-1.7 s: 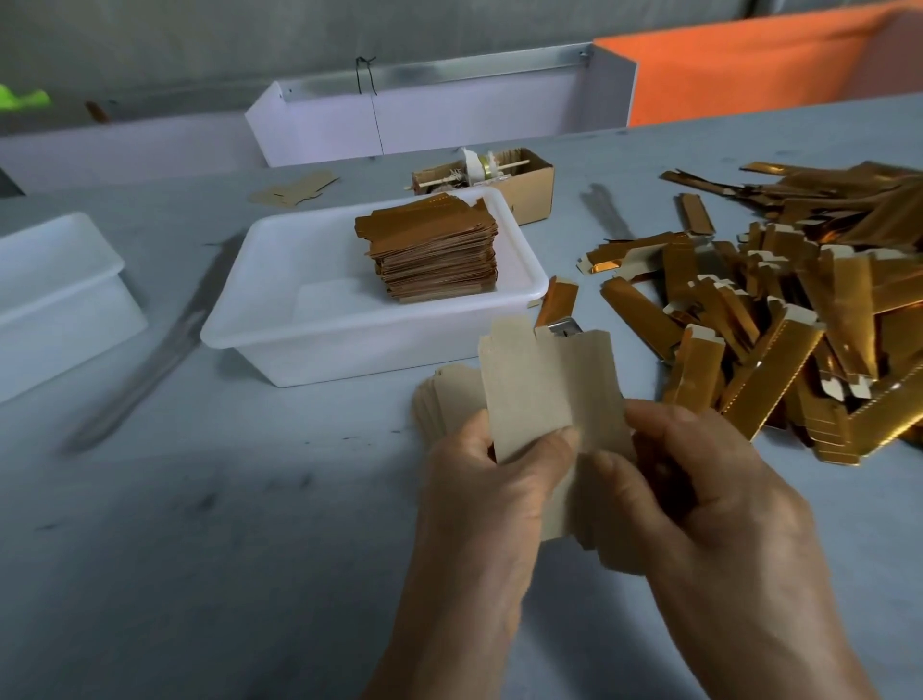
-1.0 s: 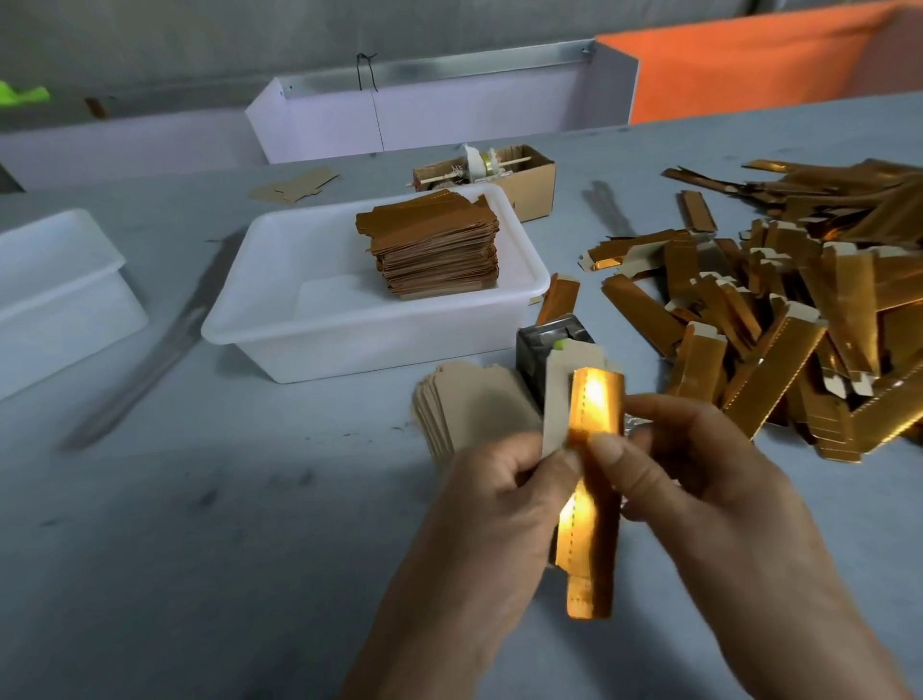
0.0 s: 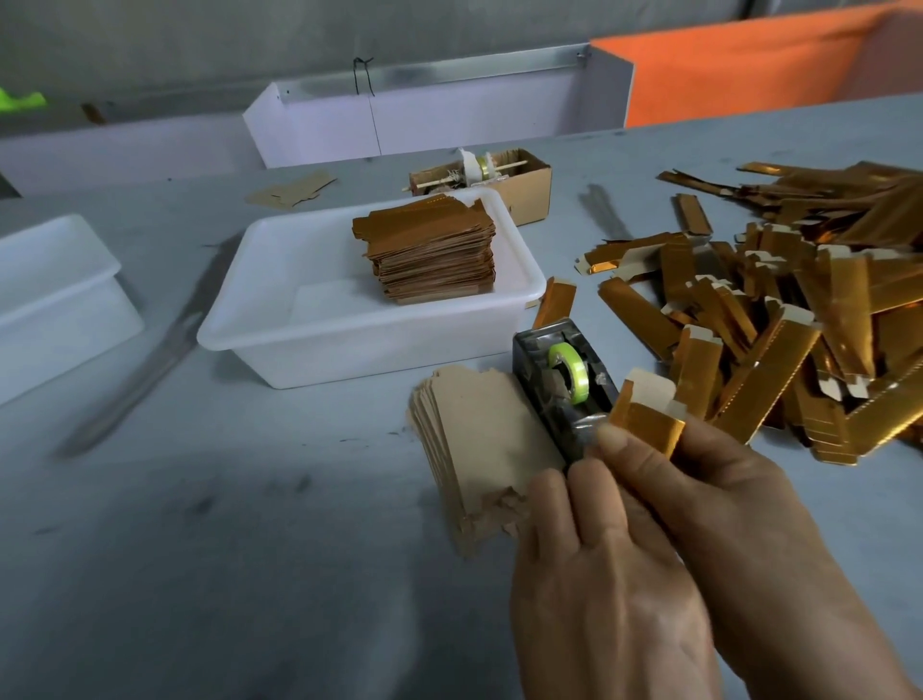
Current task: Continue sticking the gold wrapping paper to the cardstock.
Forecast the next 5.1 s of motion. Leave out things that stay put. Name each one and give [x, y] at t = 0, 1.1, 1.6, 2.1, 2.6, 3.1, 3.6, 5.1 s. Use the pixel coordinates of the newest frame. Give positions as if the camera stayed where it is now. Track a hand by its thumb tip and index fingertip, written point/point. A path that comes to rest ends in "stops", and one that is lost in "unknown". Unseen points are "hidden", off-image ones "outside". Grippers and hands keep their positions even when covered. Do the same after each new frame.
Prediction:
gold foil cardstock box blank: [642, 433] [574, 465] [619, 472] [637, 458] [638, 453] [646, 472] [649, 479] [780, 362]
left hand: [575, 509]/[573, 495] [543, 452]/[562, 465] [586, 457]/[602, 466] [609, 440]/[624, 449] [617, 433]/[627, 439] [631, 453]/[644, 452] [639, 437]/[657, 463] [485, 408]/[452, 430]
right hand: [614, 434]/[591, 447] [609, 423]/[607, 446] [633, 430]/[622, 446] [631, 460]/[636, 477] [667, 461]/[669, 467] [679, 483]/[624, 475] [631, 471]/[666, 429] [774, 332]/[770, 302]

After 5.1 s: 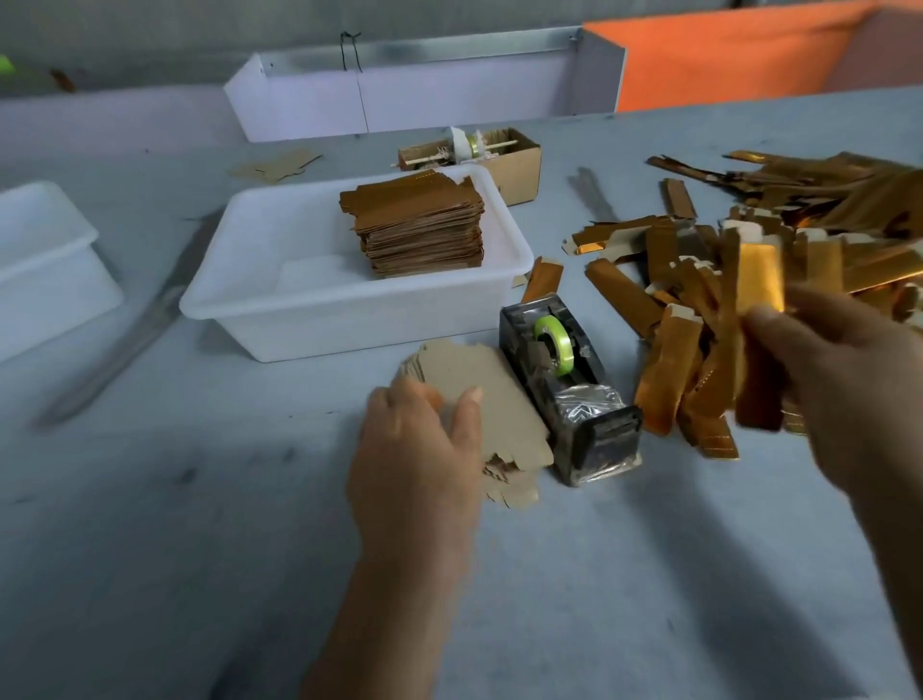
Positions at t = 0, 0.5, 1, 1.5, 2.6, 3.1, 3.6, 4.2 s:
gold foil cardstock box blank: [754, 329] [710, 359] stops
gold foil cardstock box blank: [487, 404] [470, 409] [538, 405] [557, 409] [560, 450] [588, 460] [639, 394] [601, 467]
left hand: [471, 377]/[438, 399] [432, 392]/[428, 417] [548, 424]/[543, 402] [593, 429]/[556, 385] [581, 432]/[592, 443] [575, 432]/[568, 425] [556, 468]/[560, 469] [570, 451]/[582, 461]
right hand: [750, 304]/[748, 277] [673, 368]/[674, 335] [593, 433]/[568, 402] [618, 435]/[585, 428] [586, 439]/[589, 409] [614, 432]/[588, 395] [604, 401]/[588, 413] [695, 345]/[627, 399]

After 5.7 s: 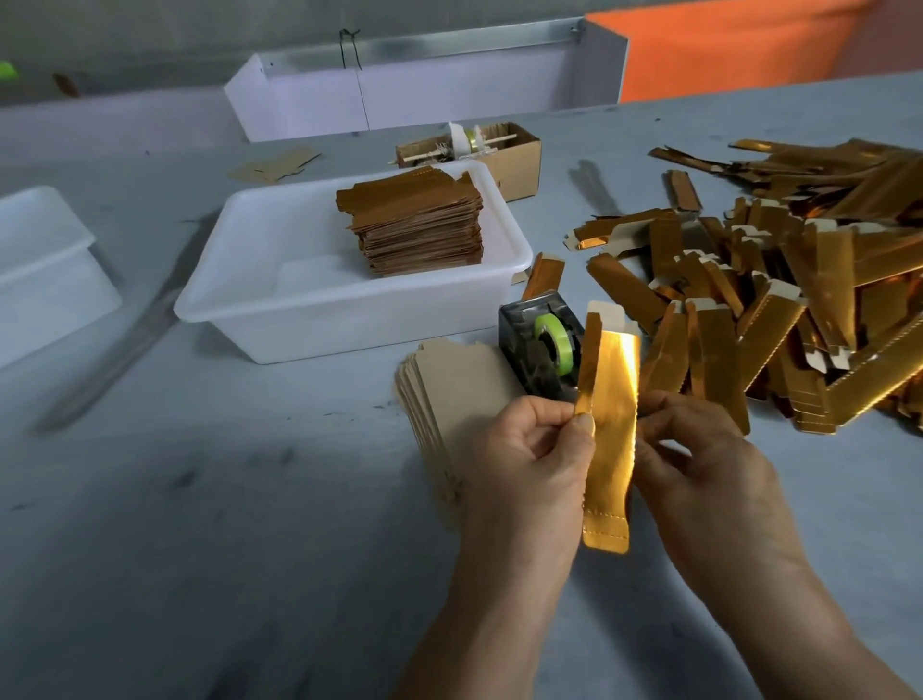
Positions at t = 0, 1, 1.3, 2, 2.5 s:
gold foil cardstock box blank: [610, 426] [615, 433] [609, 435] [632, 391] [601, 446]
left hand: [589, 409]/[599, 410] [601, 426]/[625, 432] [588, 427]/[614, 446] [595, 423]/[612, 433] [563, 437]/[535, 418]
right hand: [614, 438]/[611, 451] [606, 446]/[625, 387] [588, 448]/[623, 414] [594, 470]/[629, 436] [591, 467]/[571, 425]

